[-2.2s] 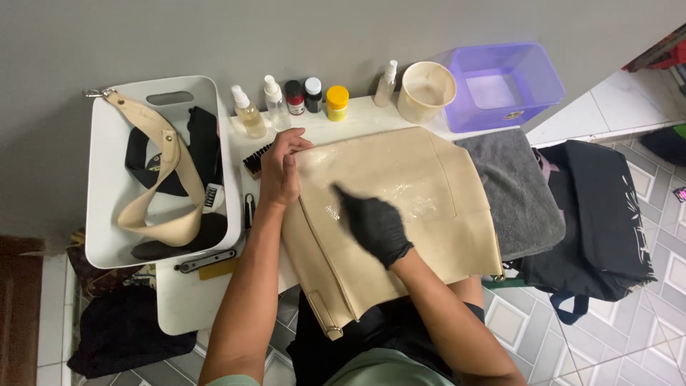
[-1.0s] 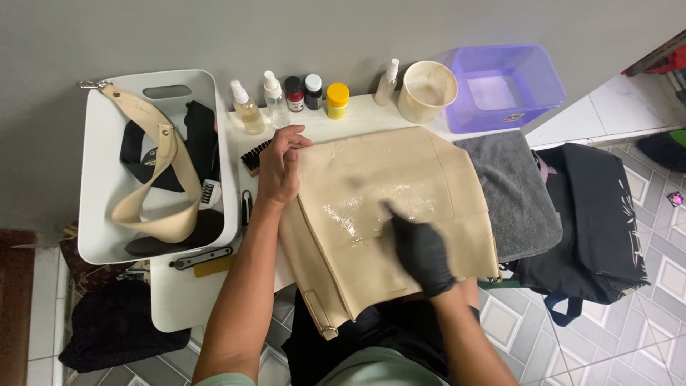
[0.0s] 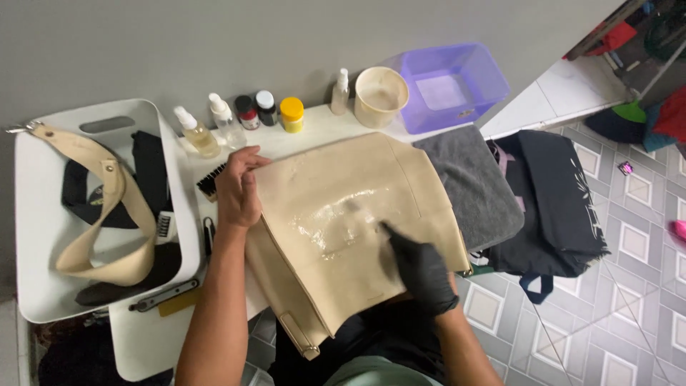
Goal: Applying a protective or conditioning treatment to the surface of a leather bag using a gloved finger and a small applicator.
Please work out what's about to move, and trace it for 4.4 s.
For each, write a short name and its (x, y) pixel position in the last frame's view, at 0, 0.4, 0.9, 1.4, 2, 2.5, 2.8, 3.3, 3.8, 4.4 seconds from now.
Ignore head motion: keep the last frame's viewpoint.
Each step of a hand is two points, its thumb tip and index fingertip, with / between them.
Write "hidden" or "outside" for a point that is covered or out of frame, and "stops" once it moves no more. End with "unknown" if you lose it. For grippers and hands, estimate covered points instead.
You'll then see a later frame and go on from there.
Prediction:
small applicator brush: (368, 217) (409, 214) (384, 253) (398, 233) (442, 205) (399, 227) (394, 235) (440, 208) (391, 224) (395, 219)
right hand: (390, 243)/(384, 224) (419, 247)/(415, 230) (415, 284)/(406, 260) (424, 262)/(422, 237) (441, 244)/(444, 223) (418, 256)/(415, 238) (420, 269)/(417, 243) (445, 243)/(445, 219) (418, 253)/(410, 230) (423, 242)/(419, 227)

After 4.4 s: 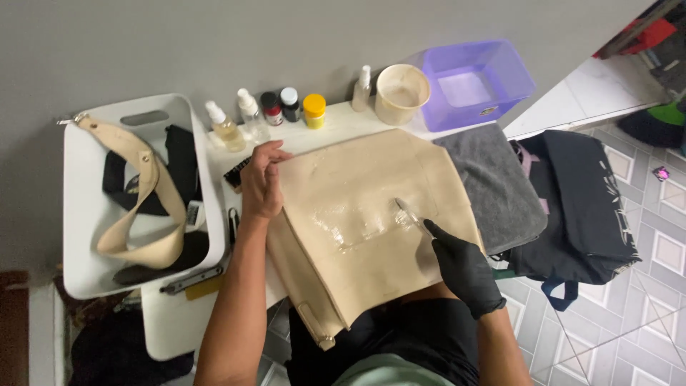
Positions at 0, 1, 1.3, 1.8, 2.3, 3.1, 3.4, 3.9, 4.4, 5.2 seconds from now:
small applicator brush: (414, 214) (468, 206) (459, 193) (401, 174) (410, 100) (416, 190) (442, 186) (400, 201) (383, 198) (388, 231)
right hand: (443, 238)/(438, 223) (472, 240)/(470, 241) (459, 221)/(460, 215) (425, 195)/(419, 180) (419, 101)/(419, 97) (434, 217)/(436, 211) (448, 214)/(448, 200) (417, 237)/(415, 214) (396, 221)/(390, 198) (403, 249)/(399, 230)

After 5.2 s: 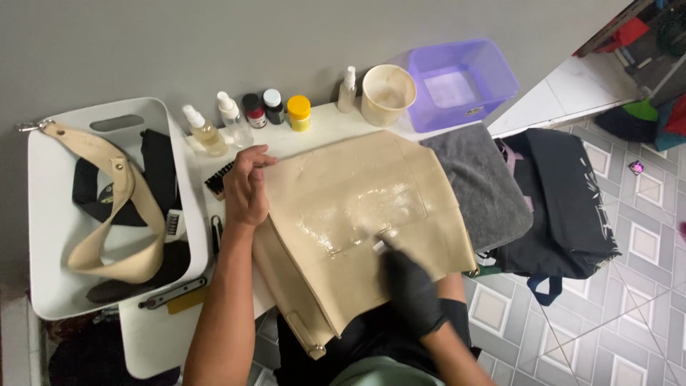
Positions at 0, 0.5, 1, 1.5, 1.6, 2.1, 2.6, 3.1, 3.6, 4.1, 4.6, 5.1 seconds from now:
small applicator brush: (377, 238) (376, 218) (408, 182) (356, 198) (343, 212) (432, 171) (420, 162) (414, 150) (343, 152) (276, 190) (281, 173) (299, 162)
left hand: (254, 172)/(268, 151) (254, 171)/(267, 151) (255, 171)/(268, 151) (254, 171)/(268, 151) (255, 172)/(267, 151) (257, 171)/(269, 152) (255, 172)/(268, 152) (256, 169)/(269, 150) (256, 170)/(267, 151) (249, 176)/(263, 149) (250, 178)/(256, 143) (253, 179)/(257, 144)
right hand: (393, 256)/(389, 236) (399, 233)/(394, 217) (414, 207)/(408, 189) (377, 231)/(364, 205) (364, 244)/(350, 215) (434, 189)/(436, 172) (417, 193)/(411, 173) (414, 160)/(408, 141) (362, 167)/(355, 146) (299, 205)/(288, 181) (306, 192)/(303, 161) (316, 189)/(301, 163)

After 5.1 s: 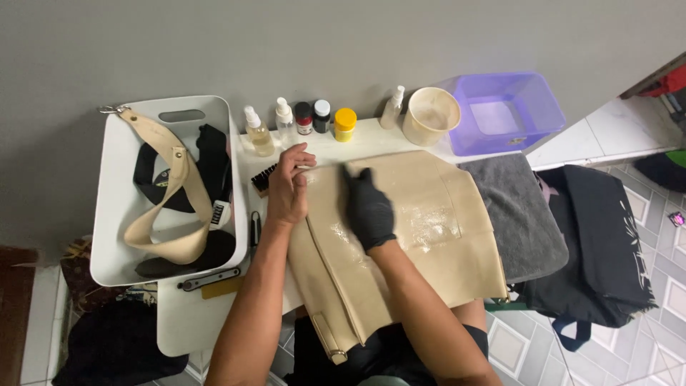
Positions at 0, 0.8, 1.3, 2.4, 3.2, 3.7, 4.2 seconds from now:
small applicator brush: (339, 165) (344, 251) (366, 261) (469, 228) (429, 232) (477, 227) (481, 217)
right hand: (352, 194)/(340, 167) (372, 275)/(353, 249) (392, 284)/(374, 258) (470, 260)/(466, 235) (445, 266)/(435, 234) (475, 247)/(474, 237) (479, 251)/(481, 223)

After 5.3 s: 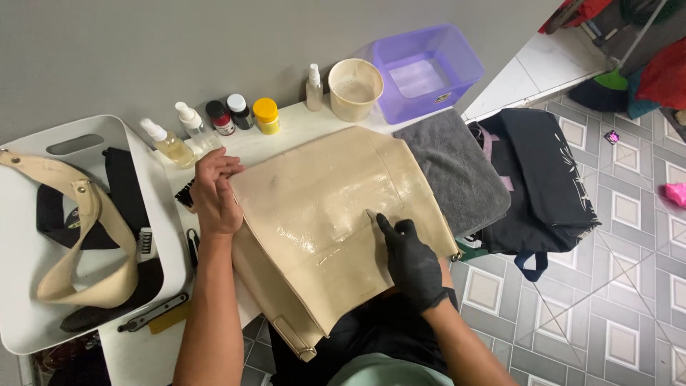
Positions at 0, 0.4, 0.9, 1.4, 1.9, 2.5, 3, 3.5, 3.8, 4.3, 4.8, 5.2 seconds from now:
small applicator brush: (373, 217) (366, 212) (366, 204) (412, 170) (404, 146) (343, 154) (364, 139) (359, 128) (271, 170) (243, 187) (247, 193) (240, 177)
right hand: (401, 238)/(387, 210) (393, 237)/(380, 211) (391, 226)/(378, 201) (415, 196)/(412, 176) (410, 170)/(409, 153) (367, 170)/(355, 148) (376, 155)/(371, 130) (366, 157)/(356, 129) (303, 186)/(284, 163) (280, 213)/(246, 188) (282, 211)/(253, 188) (279, 202)/(245, 180)

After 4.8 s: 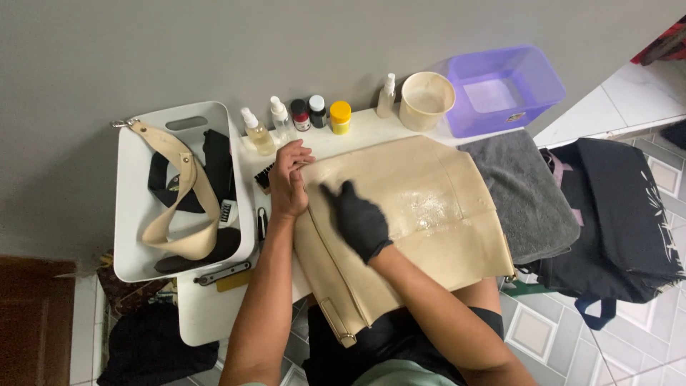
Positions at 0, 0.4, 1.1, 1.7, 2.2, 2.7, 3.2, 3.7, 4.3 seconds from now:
small applicator brush: (317, 184) (315, 170) (413, 196) (435, 186) (437, 191) (373, 235) (401, 230) (393, 227) (381, 212)
left hand: (293, 173)/(301, 143) (292, 173)/(302, 144) (295, 170)/(304, 145) (299, 171)/(306, 145) (299, 170)/(307, 146) (298, 170)/(309, 147) (299, 170)/(309, 147) (323, 169)/(320, 152) (344, 250)/(319, 230)
right hand: (346, 206)/(323, 181) (345, 196)/(318, 173) (426, 226)/(419, 201) (444, 216)/(441, 192) (445, 218)/(441, 203) (392, 261)/(381, 237) (422, 263)/(411, 231) (410, 265)/(400, 226) (405, 242)/(388, 209)

